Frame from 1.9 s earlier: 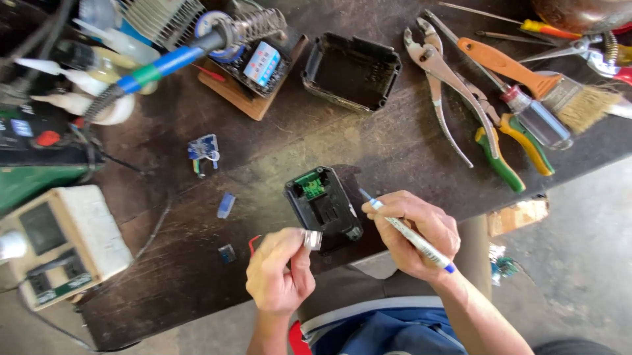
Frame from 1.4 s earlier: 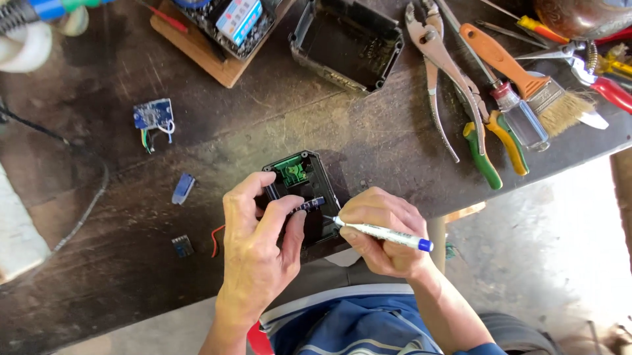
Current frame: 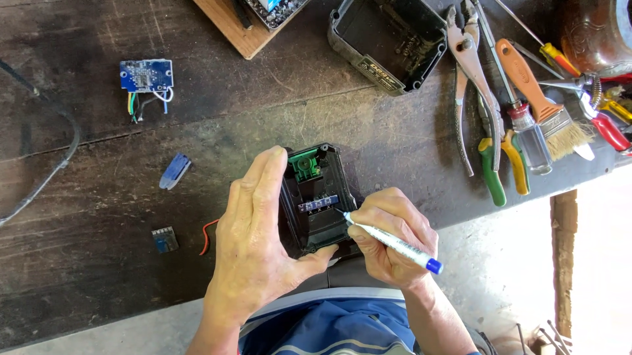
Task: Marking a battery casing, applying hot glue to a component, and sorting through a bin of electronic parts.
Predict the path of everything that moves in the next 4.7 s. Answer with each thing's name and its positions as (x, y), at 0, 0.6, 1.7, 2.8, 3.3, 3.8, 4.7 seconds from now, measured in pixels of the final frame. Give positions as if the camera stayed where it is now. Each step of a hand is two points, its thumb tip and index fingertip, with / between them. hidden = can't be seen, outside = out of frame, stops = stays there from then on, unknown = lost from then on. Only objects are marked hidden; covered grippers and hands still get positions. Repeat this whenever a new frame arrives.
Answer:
white marker with blue end: (393, 243) (398, 243) (403, 257) (366, 258) (363, 256) (370, 257) (375, 261)
left hand: (332, 240)/(278, 155) (330, 235)/(277, 155) (349, 261)/(275, 158) (340, 240)/(274, 158) stops
right hand: (353, 227)/(355, 213) (353, 227)/(358, 213) (360, 237)/(362, 226) (329, 246)/(332, 234) (328, 243)/(331, 230) (333, 242)/(336, 232) (333, 240)/(337, 235)

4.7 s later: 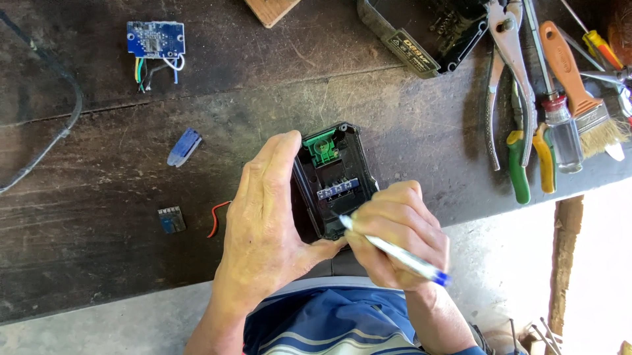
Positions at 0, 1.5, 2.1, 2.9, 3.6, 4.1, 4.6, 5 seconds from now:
white marker with blue end: (395, 252) (461, 232) (464, 230) (472, 231) (423, 258) (410, 243) (402, 243) (403, 241)
narrow blue terminal board with metal contacts: (338, 188) (338, 188) (337, 191) (333, 204) (342, 197) (338, 188) stops
left hand: (351, 227)/(291, 138) (351, 249)/(321, 194) (328, 203)/(327, 186) (323, 220)/(314, 222) (322, 207)/(324, 189) (342, 243)/(294, 131) (339, 239)/(296, 131) (343, 236)/(297, 133)
right hand: (350, 228)/(356, 223) (422, 223)/(423, 218) (425, 218)/(428, 215) (432, 221)/(443, 219) (384, 241)/(383, 232) (369, 224)/(374, 217) (361, 226)/(367, 215) (362, 221)/(367, 211)

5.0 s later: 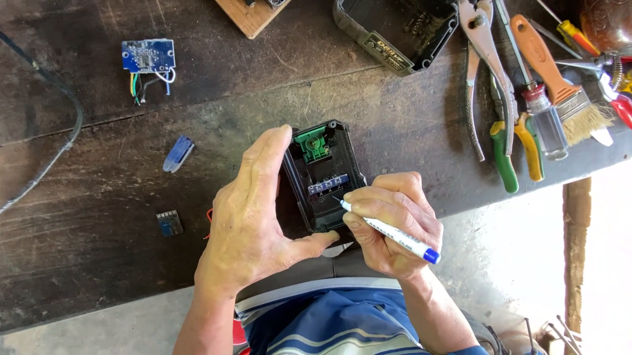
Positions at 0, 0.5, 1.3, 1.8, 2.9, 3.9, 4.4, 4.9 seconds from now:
white marker with blue end: (390, 232) (397, 233) (397, 229) (439, 224) (431, 212) (425, 208) (353, 181) (339, 187)
translucent blue marker cap: (178, 154) (178, 154) (178, 154) (178, 154) (346, 261) (370, 245) (404, 221) hidden
left hand: (336, 232)/(284, 134) (336, 230)/(284, 133) (333, 231)/(284, 133) (338, 238)/(275, 132) (341, 284)/(347, 274) (381, 280)/(382, 265) (450, 278)/(437, 280) (430, 262)/(402, 272)
right hand: (350, 215)/(354, 205) (355, 214)/(359, 206) (357, 209)/(362, 201) (407, 219)/(401, 216) (443, 259)/(432, 252) (432, 278)/(408, 261) (420, 214)/(379, 221) (421, 248)/(411, 224)

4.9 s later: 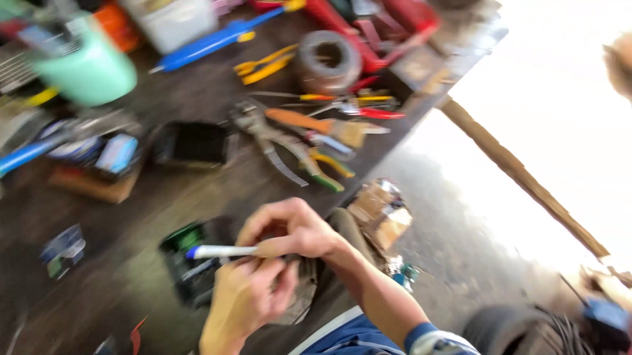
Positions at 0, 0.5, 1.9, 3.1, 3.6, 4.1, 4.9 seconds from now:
white marker with blue end: (229, 251) (298, 95) (280, 92) stops
narrow blue terminal board with metal contacts: (204, 261) (204, 261) (204, 261) (206, 278) (210, 280) hidden hidden
black battery casing half with green circuit board: (196, 264) (196, 264) (204, 275) (200, 280) (213, 280) (225, 308) (226, 319)
left hand: (291, 263)/(276, 281) (132, 328)/(129, 316) (201, 319)/(153, 263) (180, 320)/(162, 276) (205, 310)/(178, 278) (228, 338)/(210, 329) (223, 317)/(208, 343)
right hand: (253, 255)/(247, 245) (284, 87)/(293, 76) (208, 275)/(200, 264) (214, 279)/(211, 246) (214, 283)/(214, 264) (234, 296)/(225, 281) (237, 299)/(231, 292)

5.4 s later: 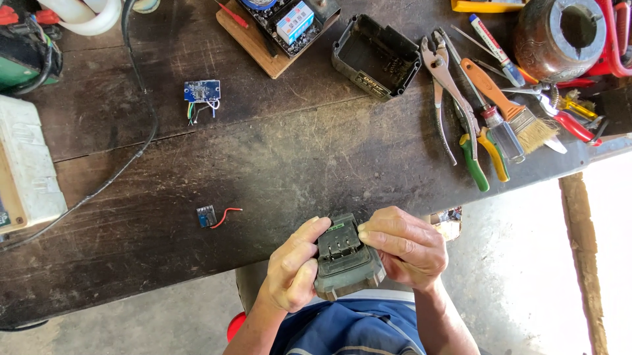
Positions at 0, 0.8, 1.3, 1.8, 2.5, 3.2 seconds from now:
narrow blue terminal board with metal contacts: hidden hidden hidden (338, 238) (337, 239) (325, 241)
black battery casing half with green circuit board: (346, 256) (347, 256) (348, 259) (339, 244) (338, 249) (327, 251)
left hand: (325, 259)/(312, 268) (324, 262)/(313, 269) (322, 260)/(313, 272) (327, 250)/(310, 246) (334, 245)/(316, 221) (322, 247)/(303, 220)
right hand: (372, 238)/(363, 235) (376, 240)/(363, 236) (377, 246)/(362, 238) (353, 237)/(361, 242) (350, 240)/(366, 251) (345, 256)/(351, 252)

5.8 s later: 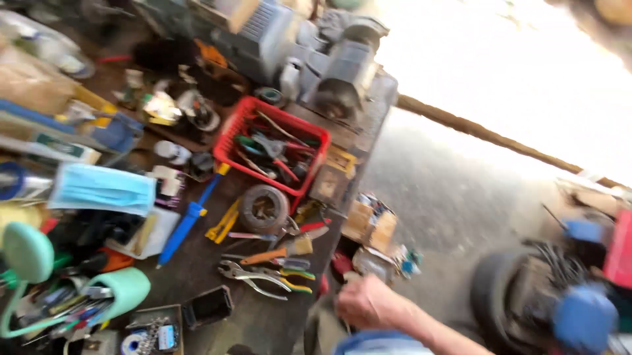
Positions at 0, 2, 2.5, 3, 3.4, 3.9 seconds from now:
dark hot glue gun with glue stick: hidden outside outside outside outside (500, 91)

